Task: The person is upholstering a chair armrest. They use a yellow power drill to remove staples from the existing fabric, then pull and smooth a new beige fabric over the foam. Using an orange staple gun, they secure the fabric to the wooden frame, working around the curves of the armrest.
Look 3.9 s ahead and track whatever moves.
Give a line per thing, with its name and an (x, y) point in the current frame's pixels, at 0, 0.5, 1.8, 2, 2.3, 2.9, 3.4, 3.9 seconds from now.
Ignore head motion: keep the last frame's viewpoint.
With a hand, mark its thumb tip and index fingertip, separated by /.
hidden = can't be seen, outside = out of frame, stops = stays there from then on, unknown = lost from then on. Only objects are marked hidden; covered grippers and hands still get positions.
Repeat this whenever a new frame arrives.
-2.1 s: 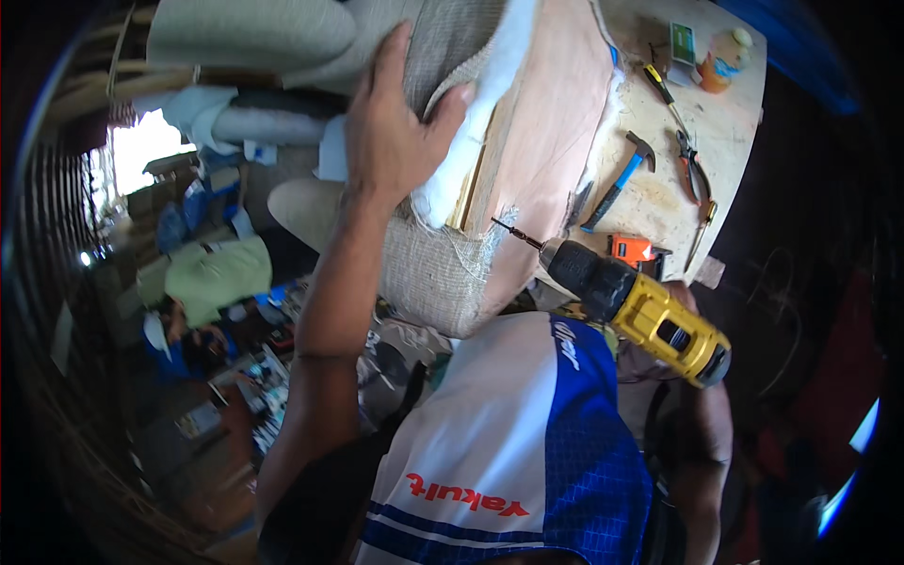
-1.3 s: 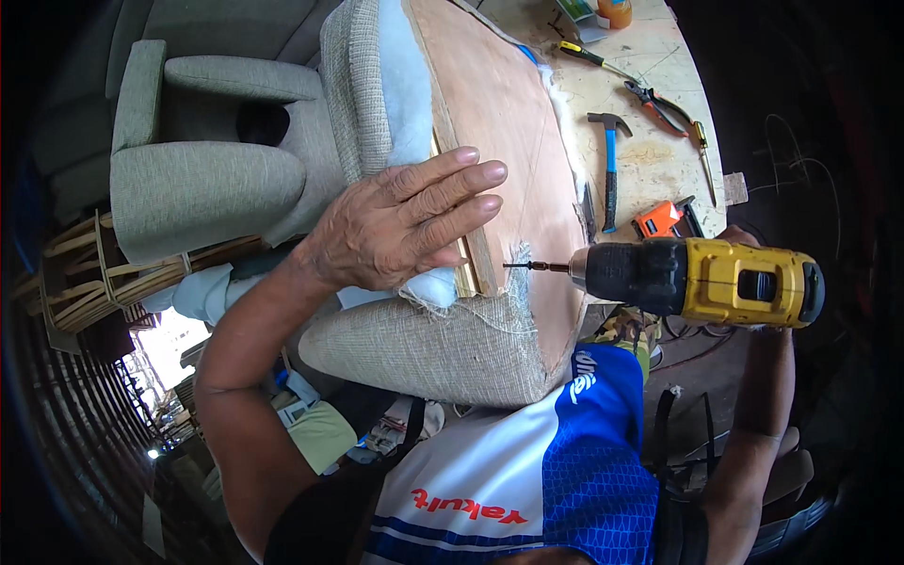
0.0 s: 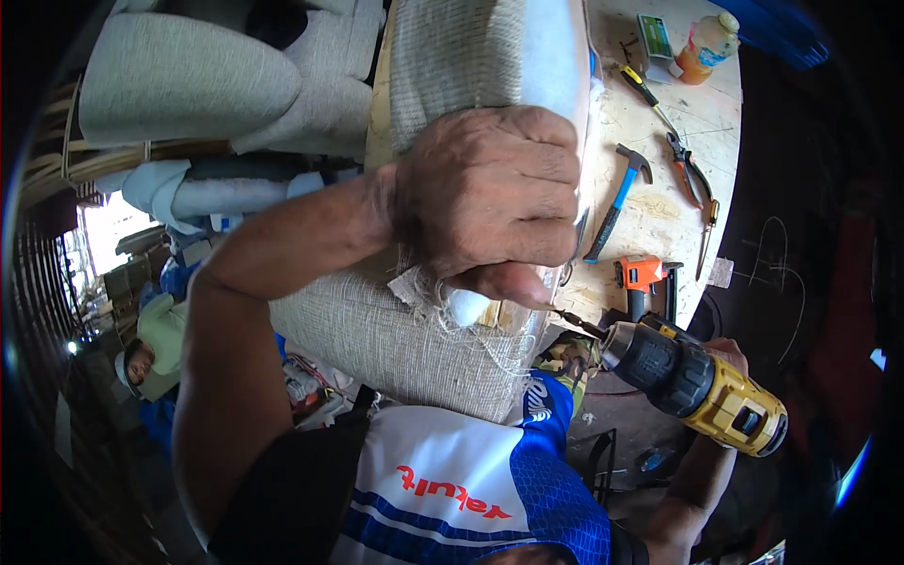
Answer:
yellow power drill: (703, 388) (695, 404) (702, 407) (701, 398) (698, 395) (681, 396) (684, 378) (661, 230)
left hand: (539, 320)/(539, 231) (536, 307)/(544, 230) (545, 285)/(548, 246) (547, 261)/(545, 243) (545, 254)/(545, 243) (550, 277)/(550, 239) (518, 259)/(532, 149) (492, 561)/(536, 515)
right hand: (671, 386)/(681, 369) (665, 419)/(678, 386) (682, 397)/(682, 368) (677, 390)/(676, 363) (676, 384)/(675, 361) (671, 381)/(670, 356) (679, 393)/(698, 360) (665, 264)/(685, 230)

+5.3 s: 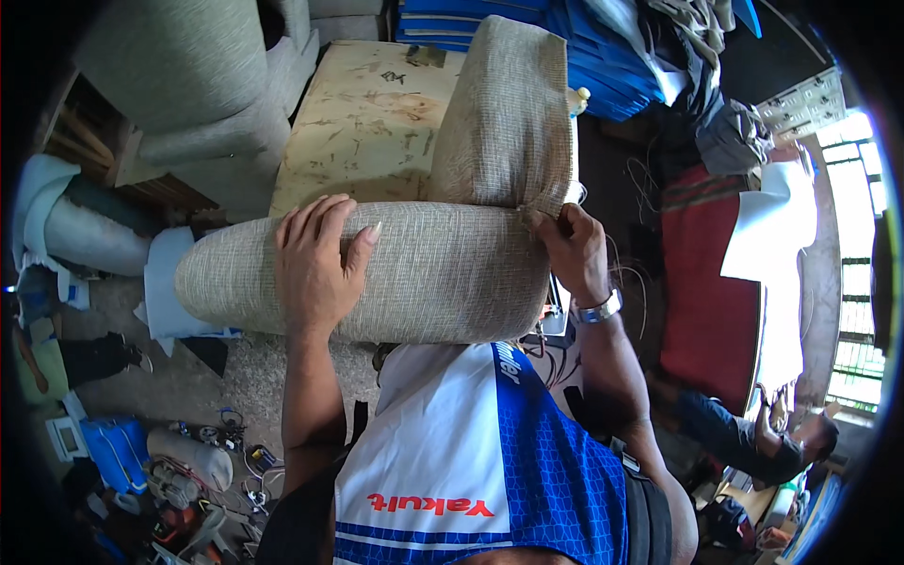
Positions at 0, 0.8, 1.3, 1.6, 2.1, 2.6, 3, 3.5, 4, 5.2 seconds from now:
beige fabric cover: (511, 120) (507, 110) (516, 140) (529, 141) (519, 120) (525, 127) (529, 129) (522, 121) (526, 125) (516, 108)
left hand: (370, 230)/(350, 204) (472, 73)/(461, 76) (442, 108)/(433, 84) (447, 100)/(436, 81) (522, 147)/(513, 112) (478, 77)/(494, 85) (473, 66)/(487, 80) (465, 65)/(482, 80) (476, 70)/(494, 86) (519, 164)/(525, 122)
right hand: (537, 218)/(554, 232) (529, 214)/(543, 219) (534, 267)/(540, 275) (557, 267)/(560, 263) (573, 220)/(574, 222) (563, 134)/(567, 149) (555, 149)/(555, 156) (568, 143)/(562, 161) (554, 166)/(550, 175) (520, 230)/(538, 205)

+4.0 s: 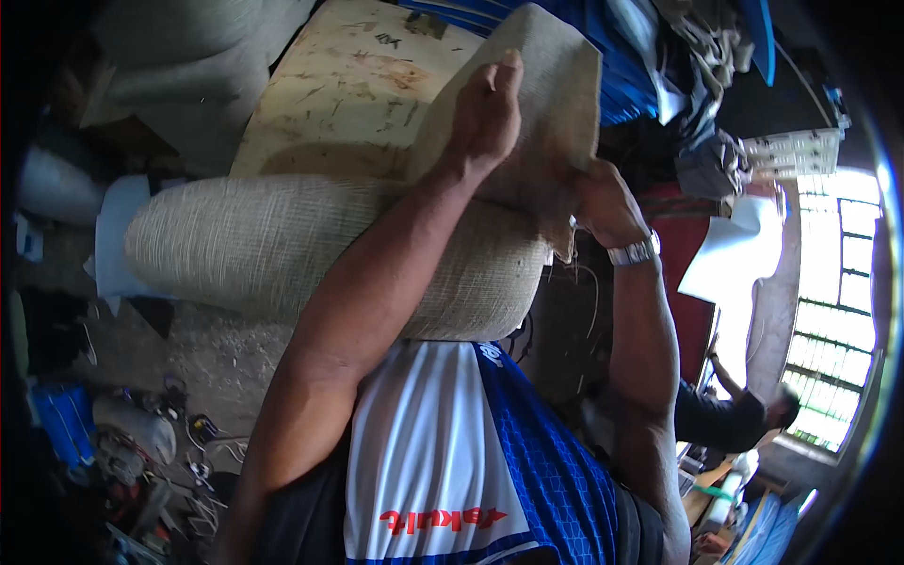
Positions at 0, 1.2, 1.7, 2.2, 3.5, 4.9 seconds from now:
beige fabric cover: (540, 120) (526, 100) (562, 109) (561, 110) (552, 128) (540, 97)
left hand: (514, 54)/(519, 74) (528, 158)/(543, 117) (600, 181)/(613, 166) (612, 223)/(597, 196) (624, 225)/(631, 203) (594, 191)/(604, 184)
right hand: (561, 167)/(554, 175) (518, 225)/(539, 203) (545, 230)/(565, 222) (543, 233)/(568, 220) (532, 261)/(530, 254) (523, 239)/(536, 236)

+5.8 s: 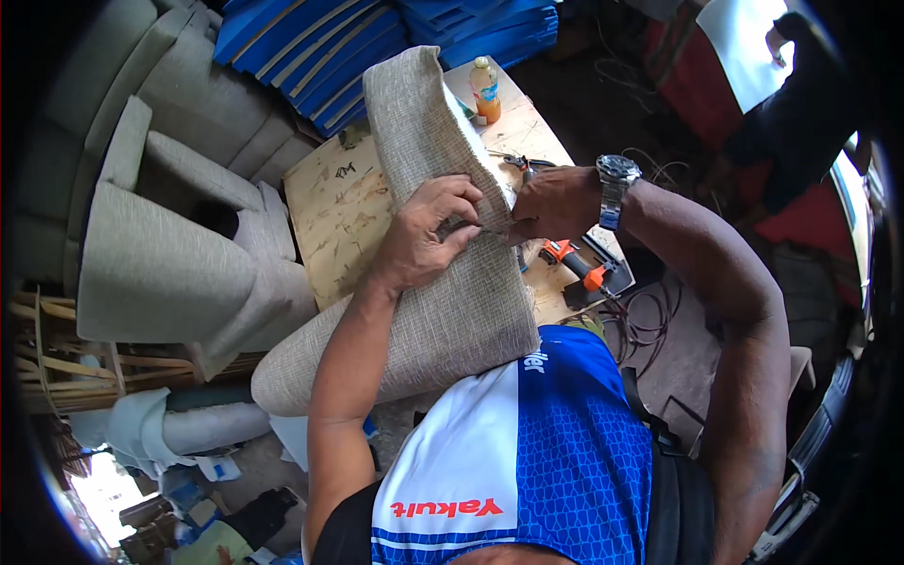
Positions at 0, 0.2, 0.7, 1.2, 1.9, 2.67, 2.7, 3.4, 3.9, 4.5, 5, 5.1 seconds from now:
beige fabric cover: (428, 141) (429, 143) (426, 117) (441, 110) (447, 118) (444, 141) (444, 141) (444, 141) (444, 141) (444, 141) (424, 134) (420, 138)
bunch of loose fabric threads: hidden hidden hidden hidden (504, 250) (513, 221) (513, 221) (505, 199) (598, 140) hidden hidden hidden
left hand: (475, 234)/(473, 217) (494, 232)/(491, 208) (492, 224)/(502, 174) (488, 235)/(533, 209) (494, 231)/(487, 218) (555, 152)/(545, 128) (553, 152)/(544, 120) (458, 176)/(455, 146) (428, 159)/(423, 127) (464, 182)/(465, 168) (514, 204)/(517, 185) (513, 205)/(513, 192)
right hand: (509, 237)/(530, 231) (517, 236)/(545, 229) (535, 214)/(533, 206) (532, 225)/(529, 217) (531, 228)/(531, 220) (522, 251)/(526, 227) (518, 240)/(519, 221) (520, 204)/(522, 206) (638, 175)/(646, 169) (535, 217)/(543, 201) (534, 208)/(524, 188) (534, 218)/(521, 186)

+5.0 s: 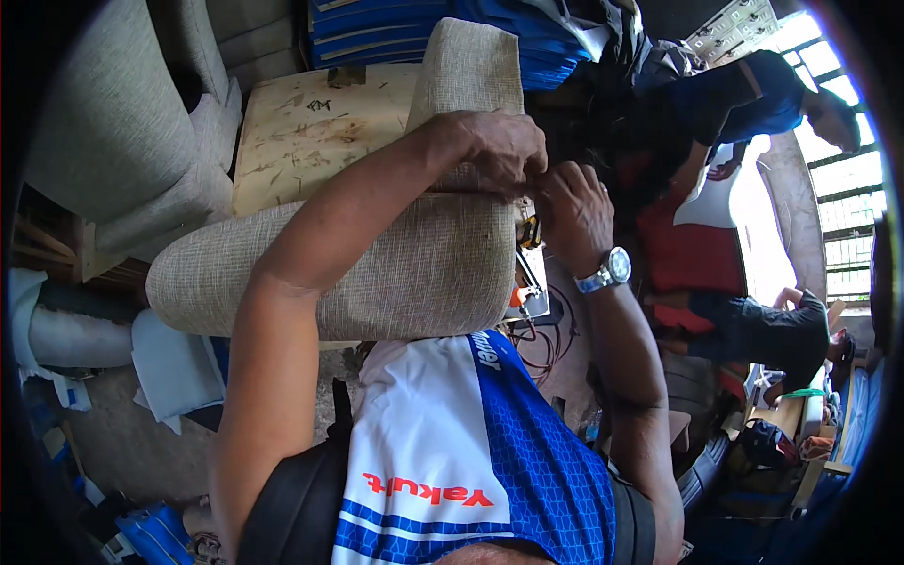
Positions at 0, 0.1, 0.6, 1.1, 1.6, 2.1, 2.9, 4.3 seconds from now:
beige fabric cover: (470, 92) (468, 93) (465, 101) (462, 106) (463, 107) (475, 150) (486, 107) (492, 104)
left hand: (520, 189)/(523, 175) (522, 188)/(519, 180) (535, 164)/(531, 145) (547, 199)/(545, 186) (560, 177)/(558, 172) (565, 111)/(566, 115) (507, 155)/(514, 130) (499, 223)/(508, 217)
right hand: (539, 199)/(539, 179) (537, 207)/(544, 175) (522, 195)/(508, 126) (534, 183)/(511, 134) (539, 214)/(543, 201) (523, 176)/(515, 203) (516, 213)/(527, 231) (515, 195)/(511, 232)

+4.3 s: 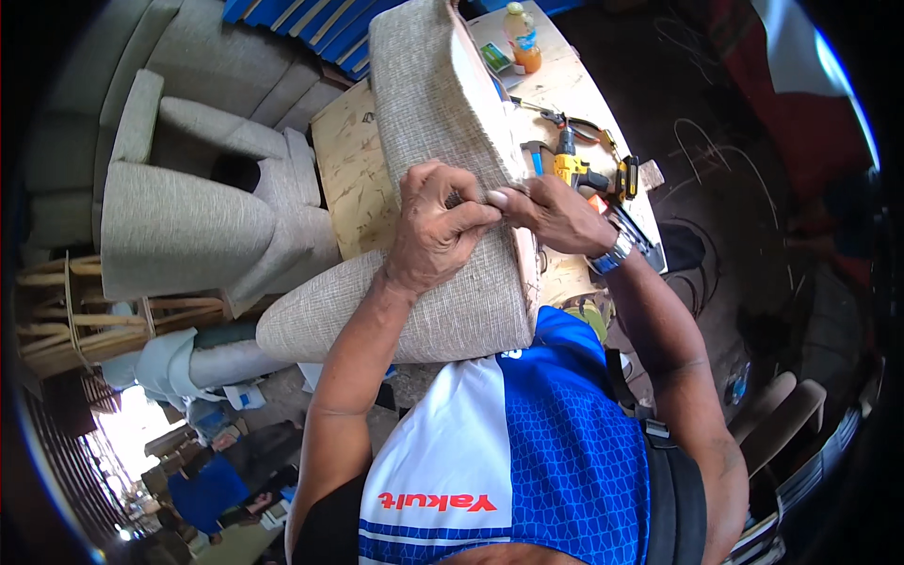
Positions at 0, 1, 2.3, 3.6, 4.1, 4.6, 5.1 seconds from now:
orange staple gun: (629, 230) (629, 230) (629, 230) (583, 245) (567, 245) (572, 222) (583, 234)
beige fabric cover: (438, 106) (443, 117) (430, 129) (430, 131) (430, 139) (430, 108) (430, 108)
left hand: (489, 226)/(487, 223) (418, 134)/(397, 84) (492, 231)/(449, 178) (486, 226)/(443, 170) (480, 228)/(445, 169) (472, 218)/(423, 176) (486, 265)/(467, 231)
right hand: (492, 194)/(521, 222) (513, 258)/(550, 252) (511, 238)/(505, 240) (605, 274)/(583, 256) (586, 278)/(569, 260) (599, 247)/(581, 226) (603, 258)/(587, 223)

